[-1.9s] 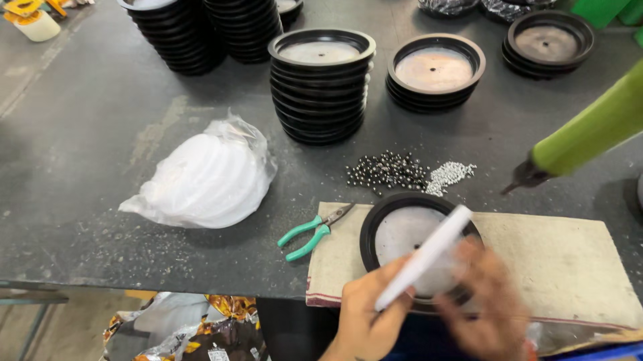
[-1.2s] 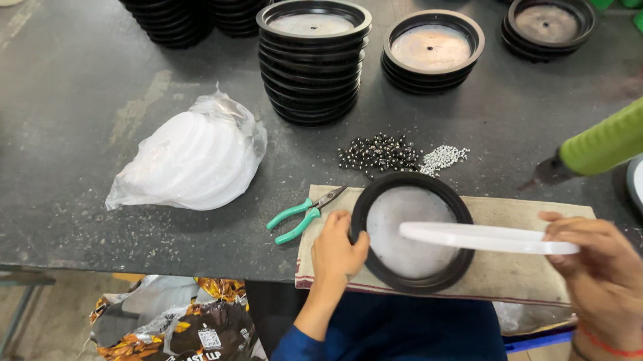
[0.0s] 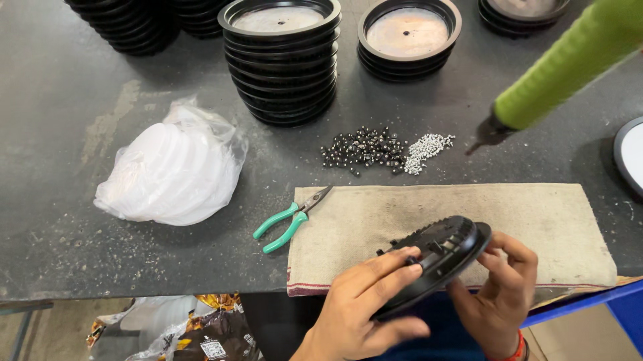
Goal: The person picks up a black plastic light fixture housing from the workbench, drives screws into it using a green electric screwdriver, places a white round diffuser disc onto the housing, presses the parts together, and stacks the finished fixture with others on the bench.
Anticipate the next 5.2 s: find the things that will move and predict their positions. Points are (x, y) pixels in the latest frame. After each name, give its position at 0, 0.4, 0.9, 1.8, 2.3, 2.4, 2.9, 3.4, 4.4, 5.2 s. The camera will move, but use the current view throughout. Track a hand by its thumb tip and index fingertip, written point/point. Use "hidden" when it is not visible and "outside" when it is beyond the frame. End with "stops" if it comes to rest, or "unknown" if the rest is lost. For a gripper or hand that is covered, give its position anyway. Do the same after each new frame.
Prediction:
black round light housing: (434, 263) (424, 289) (425, 287) (436, 281) (432, 277) (430, 277) (419, 273) (438, 276) (434, 266) (400, 250)
green electric screwdriver: (565, 68) (565, 68) (565, 68) (565, 68) (565, 68) (565, 68) (565, 68) (568, 95) (612, 278) (613, 174)
small silver screw: hidden hidden hidden hidden hidden (449, 270) (441, 275) (449, 284) (454, 268) (350, 258)
left hand: (425, 329)/(416, 270) (419, 328)/(416, 283) (435, 323)/(422, 280) (443, 316)/(430, 269) (439, 312)/(429, 263) (440, 310)/(429, 261) (439, 303)/(427, 255) (442, 304)/(430, 256) (440, 291)/(434, 239) (359, 269)/(337, 230)
right hand: (441, 269)/(482, 251) (450, 296)/(455, 261) (444, 298)/(455, 265) (420, 171)/(420, 166) (469, 244)/(460, 229) (486, 275)/(471, 262) (475, 291)/(453, 287) (487, 157)/(517, 104) (633, 270)/(620, 263) (498, 259)/(496, 209)

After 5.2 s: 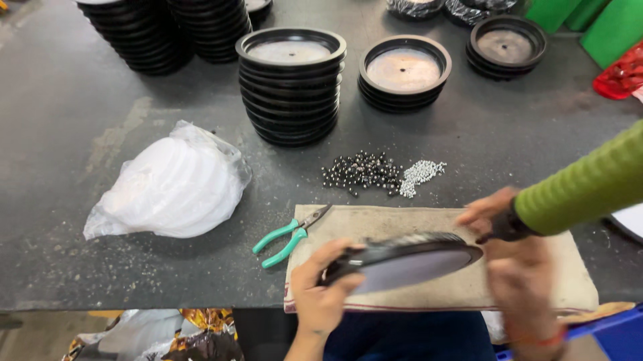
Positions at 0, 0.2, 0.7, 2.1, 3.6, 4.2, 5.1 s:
black round light housing: (402, 256) (403, 255) (410, 284) (406, 270) (421, 263) (421, 258) (449, 307)
white diffuser disc: (414, 271) (402, 256) hidden hidden hidden hidden hidden
green electric screwdriver: (583, 189) (583, 189) (583, 189) (583, 189) (574, 263) (560, 249) outside
small silver screw: hidden hidden hidden (449, 275) (436, 264) (437, 258) (391, 305)
left hand: (364, 273)/(344, 237) (331, 257)/(338, 227) (423, 311)/(410, 265) (422, 302)/(410, 255) (435, 283)/(422, 236) (437, 277)/(421, 232) (409, 321)/(397, 272)
right hand: (490, 263)/(487, 220) (421, 283)/(442, 251) (429, 300)/(426, 263) (475, 297)/(460, 276) (618, 267)/(615, 257) (584, 247)/(597, 206) (478, 327)/(482, 288)

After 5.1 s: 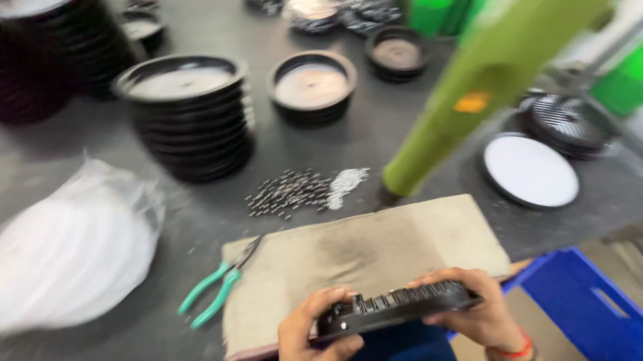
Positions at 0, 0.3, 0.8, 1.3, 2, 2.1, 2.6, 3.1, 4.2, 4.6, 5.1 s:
black round light housing: (397, 309) (508, 197) (518, 165) stops
black round light housing: (311, 82) (311, 82) (311, 82) (311, 82) (311, 82) (311, 82) (325, 81) (328, 66) (352, 269) stops
green electric screwdriver: (472, 95) (472, 95) (472, 95) (472, 95) (472, 95) (472, 95) (472, 95) (472, 95) (421, 189) (388, 196) (379, 198)
left hand: (362, 338)/(341, 290) (336, 314)/(326, 293) (194, 113)/(194, 124) (195, 99)/(185, 102) (181, 39)/(174, 45) (264, 100)/(269, 94) (333, 109)/(332, 109) (334, 76)/(333, 68) (298, 228)/(300, 216) (294, 220)/(290, 211) (290, 217)/(287, 208)
right hand: (426, 320)/(421, 281) (537, 224)/(541, 196) (432, 228)/(437, 222) outside unknown

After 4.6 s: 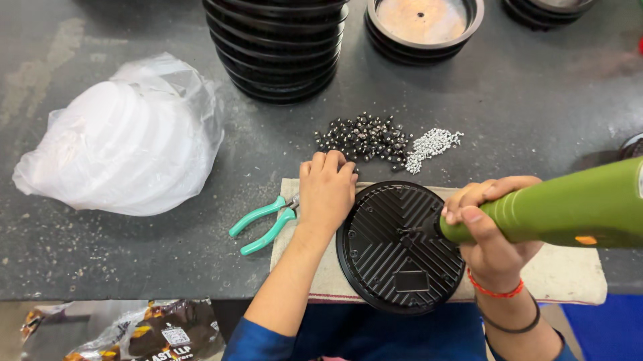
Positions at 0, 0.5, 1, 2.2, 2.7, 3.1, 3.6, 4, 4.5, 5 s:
black round light housing: (402, 247) (402, 247) (402, 247) (403, 251) (402, 252) (401, 254) (402, 264) stops
green electric screwdriver: (558, 211) (543, 209) (529, 216) (587, 238) (568, 234) (564, 234) (612, 249) (573, 251) (566, 254) (540, 223)
small dark screw: hidden (356, 165) (363, 167) (411, 235) (408, 234) (408, 235) (407, 240) (400, 238) stops
left hand: (355, 178)/(353, 166) (354, 175)/(354, 163) (360, 176)/(359, 165) (399, 246)/(407, 240) (402, 241)/(403, 239) (401, 242)/(402, 241) (391, 245)/(398, 238) (373, 238)/(386, 229) stops
right hand: (472, 208)/(493, 196) (468, 207)/(490, 199) (443, 209)/(466, 197) (481, 215)/(507, 206) (466, 211)/(491, 203) (460, 213)/(485, 205) (482, 216)/(509, 204) (467, 218)/(490, 207) (470, 218)/(492, 206) (433, 215)/(458, 200)

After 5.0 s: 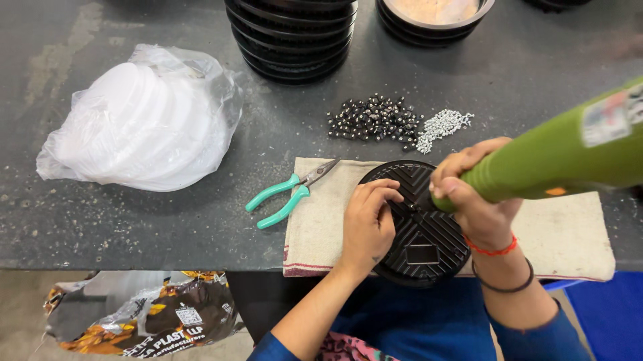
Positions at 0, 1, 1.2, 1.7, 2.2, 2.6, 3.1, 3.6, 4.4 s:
black round light housing: (414, 223) (454, 255) (442, 229) (447, 213) stops
white diffuser disc: hidden hidden hidden (144, 112) (138, 113) (145, 114) (213, 105) (449, 241) (451, 253)
green electric screwdriver: (548, 155) (637, 84) outside stops
left hand: (385, 204)/(397, 197) (376, 184)/(371, 168) (287, 131)/(289, 121) (105, 86)/(81, 104) (164, 64)/(131, 76) (115, 65)/(114, 50) (134, 132)/(108, 118) (380, 232)/(392, 207) (427, 285)/(440, 277)
right hand: (447, 179)/(471, 163) (532, 172)/(505, 175) (497, 168)/(489, 174) (490, 162)/(484, 165) (481, 138)/(468, 153) (487, 143)/(481, 155) (488, 163)/(494, 156) (489, 246)/(516, 220) (489, 270)/(499, 253)

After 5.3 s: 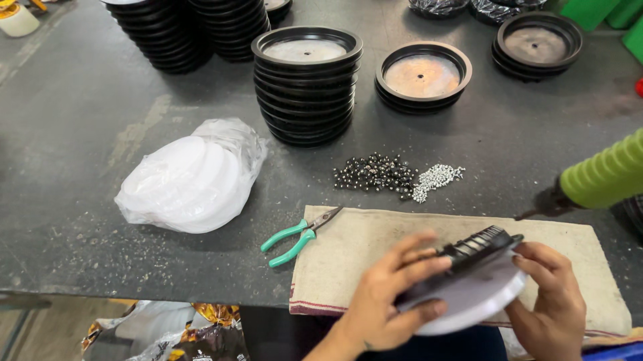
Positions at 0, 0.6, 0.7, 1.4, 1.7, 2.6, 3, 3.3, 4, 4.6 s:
black round light housing: (460, 263) (475, 277) (478, 276) (449, 286) (439, 281) (449, 275) (445, 273) (436, 268) (448, 271) (450, 264)
white diffuser disc: (472, 301) (488, 310) (490, 311) hidden hidden hidden hidden hidden hidden hidden
green electric screwdriver: (601, 175) (601, 175) (601, 175) (601, 175) (601, 175) (601, 175) (601, 175) (601, 175) (601, 175) (631, 262)
small silver screw: hidden hidden hidden hidden hidden hidden hidden (447, 276) (456, 279) (461, 269)
left hand: (442, 311)/(445, 263) (451, 337)/(455, 281) (454, 339)/(458, 283) (429, 327)/(454, 288) (442, 320)/(446, 277) (454, 316)/(452, 268) (447, 314)/(448, 267) (432, 303)/(439, 256) (448, 297)/(443, 252) (456, 288)/(445, 244)
right hand: (494, 286)/(514, 257) (481, 299)/(536, 279) (478, 300)/(522, 283) (463, 311)/(482, 278) (455, 313)/(466, 280) (442, 184)/(441, 174) (458, 198)/(456, 190) (469, 299)/(460, 282) (559, 214)/(567, 190) (638, 259)/outside

